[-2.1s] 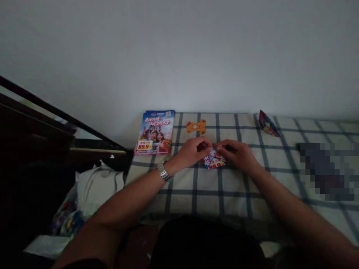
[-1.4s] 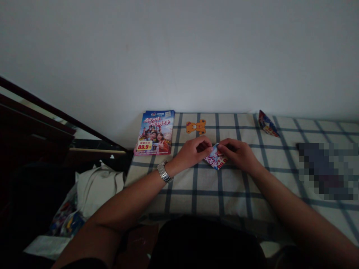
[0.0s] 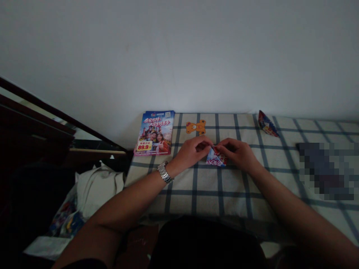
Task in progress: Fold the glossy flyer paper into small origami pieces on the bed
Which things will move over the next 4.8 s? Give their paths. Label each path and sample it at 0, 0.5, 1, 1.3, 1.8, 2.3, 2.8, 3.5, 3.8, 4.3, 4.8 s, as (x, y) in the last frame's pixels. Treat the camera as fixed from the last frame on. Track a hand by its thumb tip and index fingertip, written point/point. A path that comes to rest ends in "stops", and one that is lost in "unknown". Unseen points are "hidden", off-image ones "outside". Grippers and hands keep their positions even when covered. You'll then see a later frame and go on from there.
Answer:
right hand: (217, 148)/(217, 149) (217, 148)/(217, 150) (218, 146)/(216, 143) (220, 144)/(217, 143) (220, 142)/(217, 141) (222, 142)/(218, 143) (221, 144)/(219, 141) (221, 142)/(221, 142) (219, 145)/(220, 143) (219, 145)/(220, 145) (221, 142)/(218, 147)

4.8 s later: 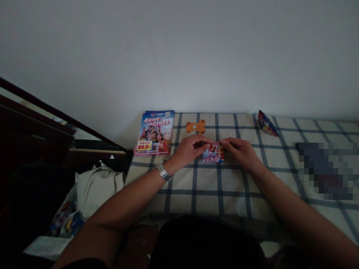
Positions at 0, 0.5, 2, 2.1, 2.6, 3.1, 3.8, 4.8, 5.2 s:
left hand: (210, 146)/(214, 144) (212, 147)/(214, 145) (213, 148)/(211, 148) (212, 148)/(211, 148) (209, 147)/(208, 147) (207, 146)/(205, 146) (207, 146)/(208, 144) stops
right hand: (221, 142)/(218, 147) (220, 141)/(219, 147) (216, 148)/(216, 148) (215, 148)/(216, 148) (215, 147)/(215, 142) (213, 153)/(207, 150) (214, 155)/(206, 150) (215, 157)/(207, 149) (216, 158)/(207, 150)

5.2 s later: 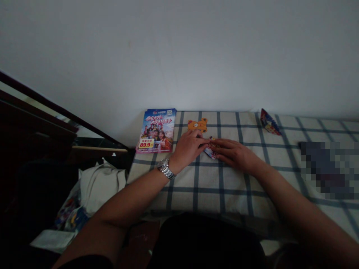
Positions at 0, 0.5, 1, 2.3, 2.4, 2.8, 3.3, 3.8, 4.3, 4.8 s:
left hand: (207, 145)/(210, 141) (207, 145)/(210, 142) (207, 144)/(212, 140) (209, 147)/(212, 141) (210, 146)/(212, 141) (210, 147)/(212, 141) (210, 147)/(213, 140) (210, 146)/(213, 139) (211, 147)/(212, 140) (213, 149)/(219, 143)
right hand: (217, 156)/(209, 148) (218, 158)/(210, 151) (216, 158)/(210, 150) (218, 162)/(211, 157) (218, 163)/(212, 158) (219, 165)/(212, 160) (219, 166)/(212, 160) (218, 162)/(213, 158) (219, 150)/(214, 147) (221, 145)/(220, 143)

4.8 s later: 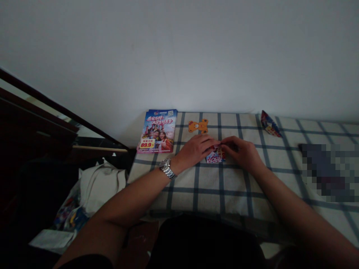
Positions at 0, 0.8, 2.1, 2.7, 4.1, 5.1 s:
folded colorful glossy flyer paper: (215, 154) (213, 150) (217, 147) (217, 150) (220, 149) (223, 146)
left hand: (214, 150)/(220, 145) (211, 143)/(213, 142) (218, 150)/(214, 146) (217, 150)/(211, 150) (216, 149)/(213, 152) (213, 142)/(210, 147)
right hand: (222, 147)/(221, 144) (222, 146)/(222, 148) (222, 146)/(223, 149) (220, 150)/(220, 151) (220, 149)/(225, 153) (223, 145)/(227, 149)

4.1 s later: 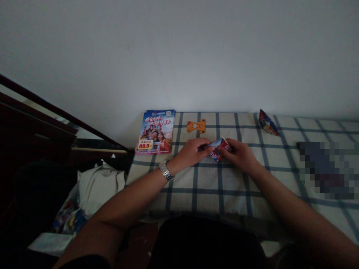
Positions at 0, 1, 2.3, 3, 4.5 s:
left hand: (215, 148)/(211, 152) (212, 142)/(209, 147) (211, 142)/(207, 146) (212, 144)/(208, 147) (210, 151)/(214, 148)
right hand: (218, 149)/(223, 153) (221, 145)/(225, 149) (221, 144)/(222, 149) (222, 144)/(222, 149) (224, 148)/(220, 143)

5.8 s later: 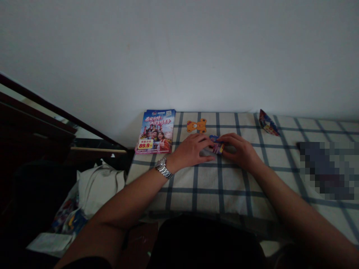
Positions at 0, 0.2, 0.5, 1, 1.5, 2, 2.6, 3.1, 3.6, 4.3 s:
left hand: (215, 160)/(215, 147) (218, 162)/(214, 146) (216, 155)/(215, 147) (214, 154)/(215, 148) (205, 150)/(212, 148) (212, 153)/(213, 149) (211, 155)/(213, 152) (211, 153)/(211, 152) (210, 151)/(210, 150) (210, 147)/(210, 142)
right hand: (221, 150)/(216, 142) (220, 151)/(217, 146) (220, 151)/(217, 146) (219, 150)/(216, 147) (220, 150)/(216, 146) (217, 153)/(215, 151) (216, 155)/(215, 155) (218, 156)/(214, 152) (218, 151)/(215, 149) (217, 146)/(214, 145)

